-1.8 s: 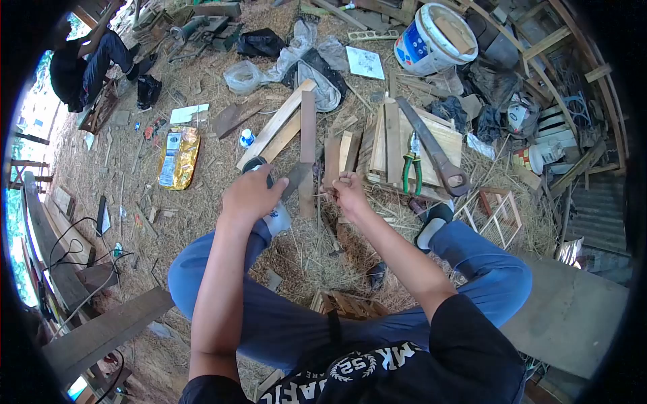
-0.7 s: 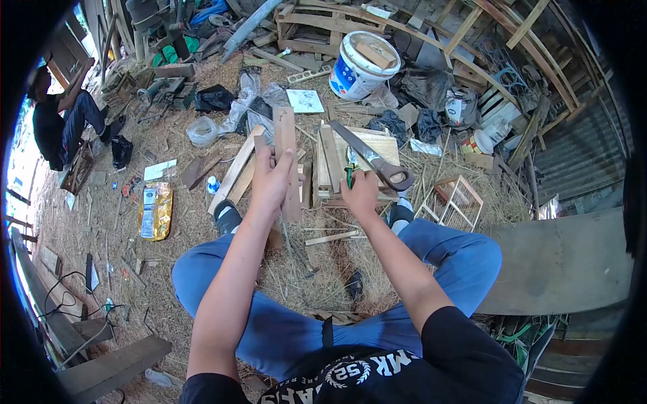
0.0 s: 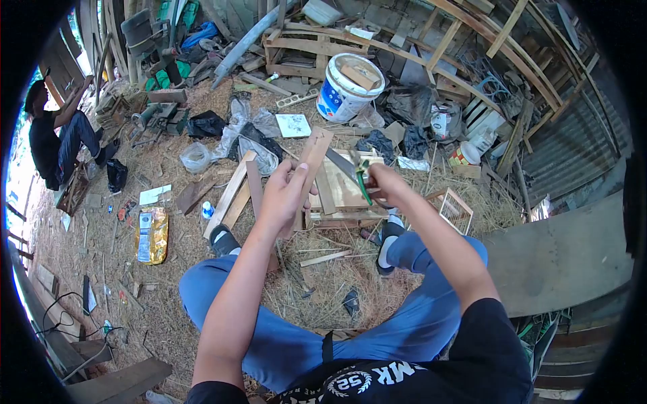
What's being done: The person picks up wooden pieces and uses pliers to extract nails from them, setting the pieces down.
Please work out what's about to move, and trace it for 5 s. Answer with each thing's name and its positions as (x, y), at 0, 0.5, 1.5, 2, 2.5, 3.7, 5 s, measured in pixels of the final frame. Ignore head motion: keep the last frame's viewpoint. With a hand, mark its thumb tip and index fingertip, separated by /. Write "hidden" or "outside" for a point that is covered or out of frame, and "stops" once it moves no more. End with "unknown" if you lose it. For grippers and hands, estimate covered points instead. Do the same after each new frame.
flat brown wooden slat: (306, 178) (318, 173) (321, 185) (318, 186) (325, 203) (327, 236) (329, 229)
green and yellow handled pliers: (362, 178) (373, 177) (360, 187) (358, 191) (362, 218) (357, 252) (368, 243)
left hand: (305, 164)/(308, 172) (317, 169)/(317, 178) (329, 179)/(325, 185) (321, 184)/(312, 182) (319, 213)/(322, 190) (321, 244)/(320, 228) (325, 238)/(318, 224)
right hand: (368, 170)/(365, 174) (384, 178)/(367, 175) (369, 190)/(358, 194) (362, 194)/(349, 194) (360, 234)/(361, 234) (348, 255)/(354, 255) (366, 246)/(338, 253)

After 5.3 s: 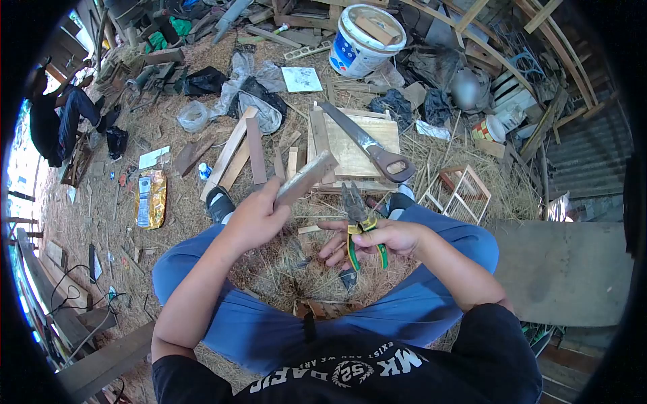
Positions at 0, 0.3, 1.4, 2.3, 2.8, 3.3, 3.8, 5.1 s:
flat brown wooden slat: (294, 188) (312, 201) (335, 202) (333, 209) (337, 207) (308, 190) (287, 157) (302, 163)
green and yellow handled pliers: (361, 226) (362, 222) (360, 224) (361, 235) (359, 232) (371, 190) (358, 191) (364, 167)
left hand: (291, 208)/(285, 187) (301, 213)/(312, 191) (307, 218)/(326, 191) (319, 226)/(313, 206) (322, 223)/(314, 198) (305, 201)/(288, 204) (286, 162)/(274, 172) (301, 166)/(306, 158)
right hand: (352, 237)/(322, 229) (354, 233)/(321, 230) (357, 241)/(324, 250) (346, 257)/(350, 257) (338, 245)/(348, 247) (359, 197)/(365, 193) (352, 202)/(357, 205) (367, 188)/(339, 175)

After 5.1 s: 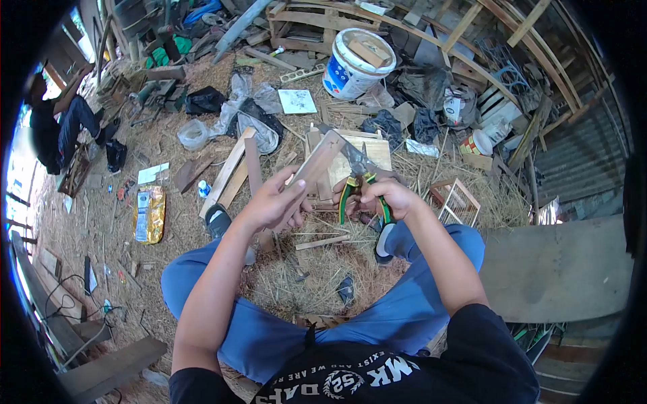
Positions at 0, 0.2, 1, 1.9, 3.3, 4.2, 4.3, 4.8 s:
flat brown wooden slat: (305, 178) (311, 190) (317, 194) (285, 247) (317, 238) (307, 213) (307, 210) (305, 216)
green and yellow handled pliers: (361, 181) (365, 186) (372, 188) (364, 260) (362, 244) (360, 211) (359, 208) (362, 205)
left hand: (305, 180)/(308, 174) (309, 187)/(314, 178) (316, 198)/(322, 185) (283, 251)/(294, 241) (306, 242)/(302, 235) (305, 208)/(307, 216) (306, 207)/(308, 214) (295, 202)/(308, 213)
right hand: (364, 199)/(339, 189) (372, 207)/(339, 197) (379, 210)/(341, 207) (374, 279)/(363, 292) (354, 250)/(358, 242) (351, 219)/(353, 218) (350, 218)/(352, 218) (355, 213)/(355, 216)

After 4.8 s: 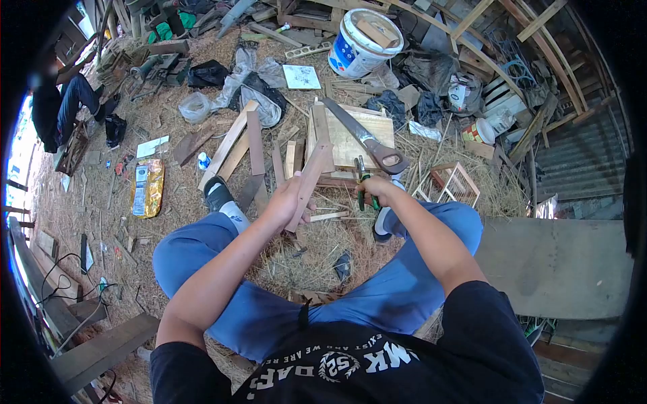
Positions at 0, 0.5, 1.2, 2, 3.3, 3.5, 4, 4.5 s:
flat brown wooden slat: (307, 186) (308, 185) (317, 189) (321, 198) (330, 210) (329, 211) (310, 177) (282, 127)
green and yellow handled pliers: (364, 180) (358, 168) (363, 182) (365, 223) (360, 221) (361, 216) (370, 211) (384, 175)
left hand: (298, 171)/(310, 184) (294, 170)/(314, 184) (311, 180)/(315, 194) (313, 204)/(303, 197) (325, 220)/(315, 208) (327, 217)/(314, 212) (306, 181)/(295, 183) (269, 119)/(288, 121)
right hand: (356, 188)/(356, 190) (362, 183)/(346, 179) (368, 197)/(348, 193) (363, 242)/(350, 238) (351, 224)/(354, 228) (351, 224)/(361, 234) (367, 216)/(344, 216) (371, 175)/(364, 178)

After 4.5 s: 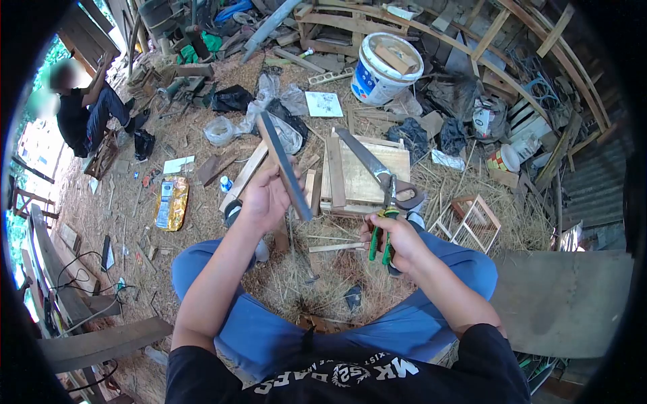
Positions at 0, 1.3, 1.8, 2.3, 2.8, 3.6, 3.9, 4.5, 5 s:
flat brown wooden slat: (284, 167) (199, 194) (201, 203) (241, 220) (256, 225) (255, 217) (247, 218) (252, 217) (292, 209)
green and yellow handled pliers: (388, 215) (363, 182) stops
small claw hammer: (306, 265) (306, 265) (306, 265) (305, 263) (308, 260) (338, 224) (369, 242) (344, 264) (371, 233)
left hand: (271, 159)/(291, 160) (194, 176)/(202, 184) (197, 187)/(208, 192) (238, 206)/(251, 214) (257, 210)/(267, 220) (254, 196)/(268, 209) (245, 195)/(267, 210) (248, 199)/(266, 206) (298, 221)/(289, 201)
right hand: (372, 216)/(366, 218) (355, 192)/(366, 175) (357, 193)/(356, 182) (310, 276)/(306, 271) (310, 279)/(311, 277) (325, 240)/(323, 223) (362, 214)/(363, 205) (321, 242)/(314, 257) (365, 225)/(371, 213)

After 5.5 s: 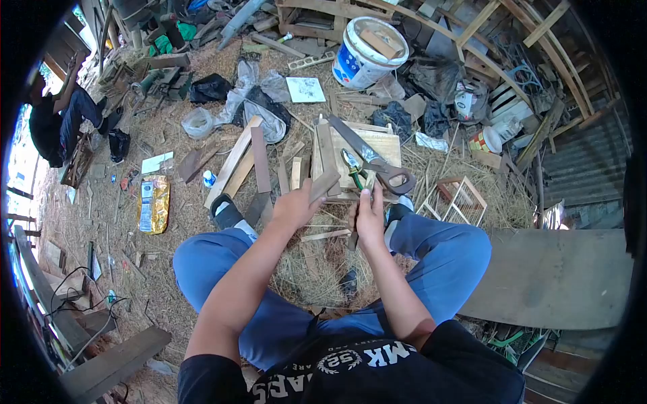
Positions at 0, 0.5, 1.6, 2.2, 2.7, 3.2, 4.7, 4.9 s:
flat brown wooden slat: (312, 193) (315, 184) (307, 183) (306, 185) (307, 184) (307, 184) (300, 186) (297, 185)
small claw hammer: (362, 205) (352, 186) (346, 182) (335, 186) (334, 183) (347, 164) (327, 163) (322, 159)
left hand: (323, 200)/(307, 187) (320, 193)/(308, 179) (310, 192)/(300, 180) (311, 192)/(302, 178) (311, 192)/(302, 180) (312, 192)/(302, 180) (300, 167)/(306, 175) (293, 169)/(298, 170)
right hand: (364, 191)/(361, 189) (354, 194)/(357, 190) (343, 193)/(342, 190) (337, 194)/(336, 193) (339, 197)/(345, 187) (346, 184)/(355, 170) (340, 181)/(344, 164) (336, 177)/(340, 162)

